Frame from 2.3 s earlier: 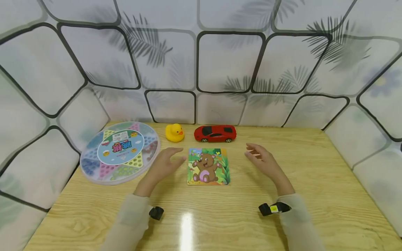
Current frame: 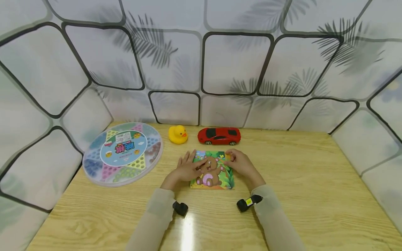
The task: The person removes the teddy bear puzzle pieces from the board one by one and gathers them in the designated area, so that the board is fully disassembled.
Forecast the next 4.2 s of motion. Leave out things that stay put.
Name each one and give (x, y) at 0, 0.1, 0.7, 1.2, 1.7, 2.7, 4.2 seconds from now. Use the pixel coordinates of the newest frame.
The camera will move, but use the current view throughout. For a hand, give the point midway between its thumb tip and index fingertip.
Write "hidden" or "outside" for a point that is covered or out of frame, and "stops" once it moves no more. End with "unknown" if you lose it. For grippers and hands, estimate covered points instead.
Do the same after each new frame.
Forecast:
green butterfly corner puzzle piece: (224, 156) (224, 156) (224, 156) (224, 156) (223, 156) (240, 152) (244, 153)
right hand: (225, 158) (224, 157) (224, 158) (224, 159) (225, 157) (244, 150) (250, 150)

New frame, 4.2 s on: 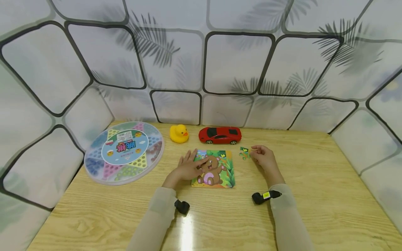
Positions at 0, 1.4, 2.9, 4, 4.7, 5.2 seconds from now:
right hand: (251, 150) (224, 154) (217, 159) stops

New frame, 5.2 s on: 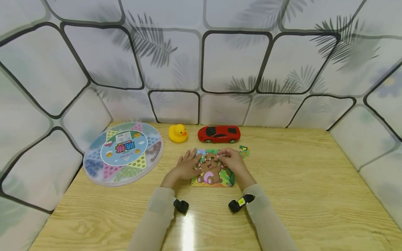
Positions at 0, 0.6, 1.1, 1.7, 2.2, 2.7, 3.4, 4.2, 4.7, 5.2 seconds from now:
brown and green bear-head puzzle piece: (212, 153) (215, 152) (233, 149) (258, 148) (260, 150) stops
right hand: (217, 156) (222, 153) (241, 150) (264, 148) (267, 151) (269, 151) (269, 150) (257, 147) (237, 151) (219, 154)

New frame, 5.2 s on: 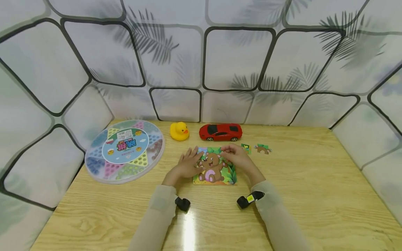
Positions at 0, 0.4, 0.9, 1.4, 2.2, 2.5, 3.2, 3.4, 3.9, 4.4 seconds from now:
right hand: (221, 152) (210, 152) (208, 154) (206, 154) (206, 152) (206, 152) (206, 152) (206, 152) (208, 151) (209, 150)

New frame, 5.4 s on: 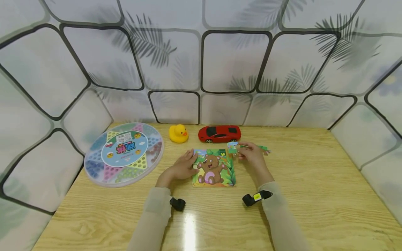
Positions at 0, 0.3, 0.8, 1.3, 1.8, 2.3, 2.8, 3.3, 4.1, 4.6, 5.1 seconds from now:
blue and green corner puzzle piece: (234, 148) (254, 147) (279, 149) (286, 149) (278, 150) stops
right hand: (238, 146) (260, 145) (284, 147) (290, 147) (284, 147) (285, 148) (285, 148) (279, 146) (241, 155) (227, 165) (226, 166)

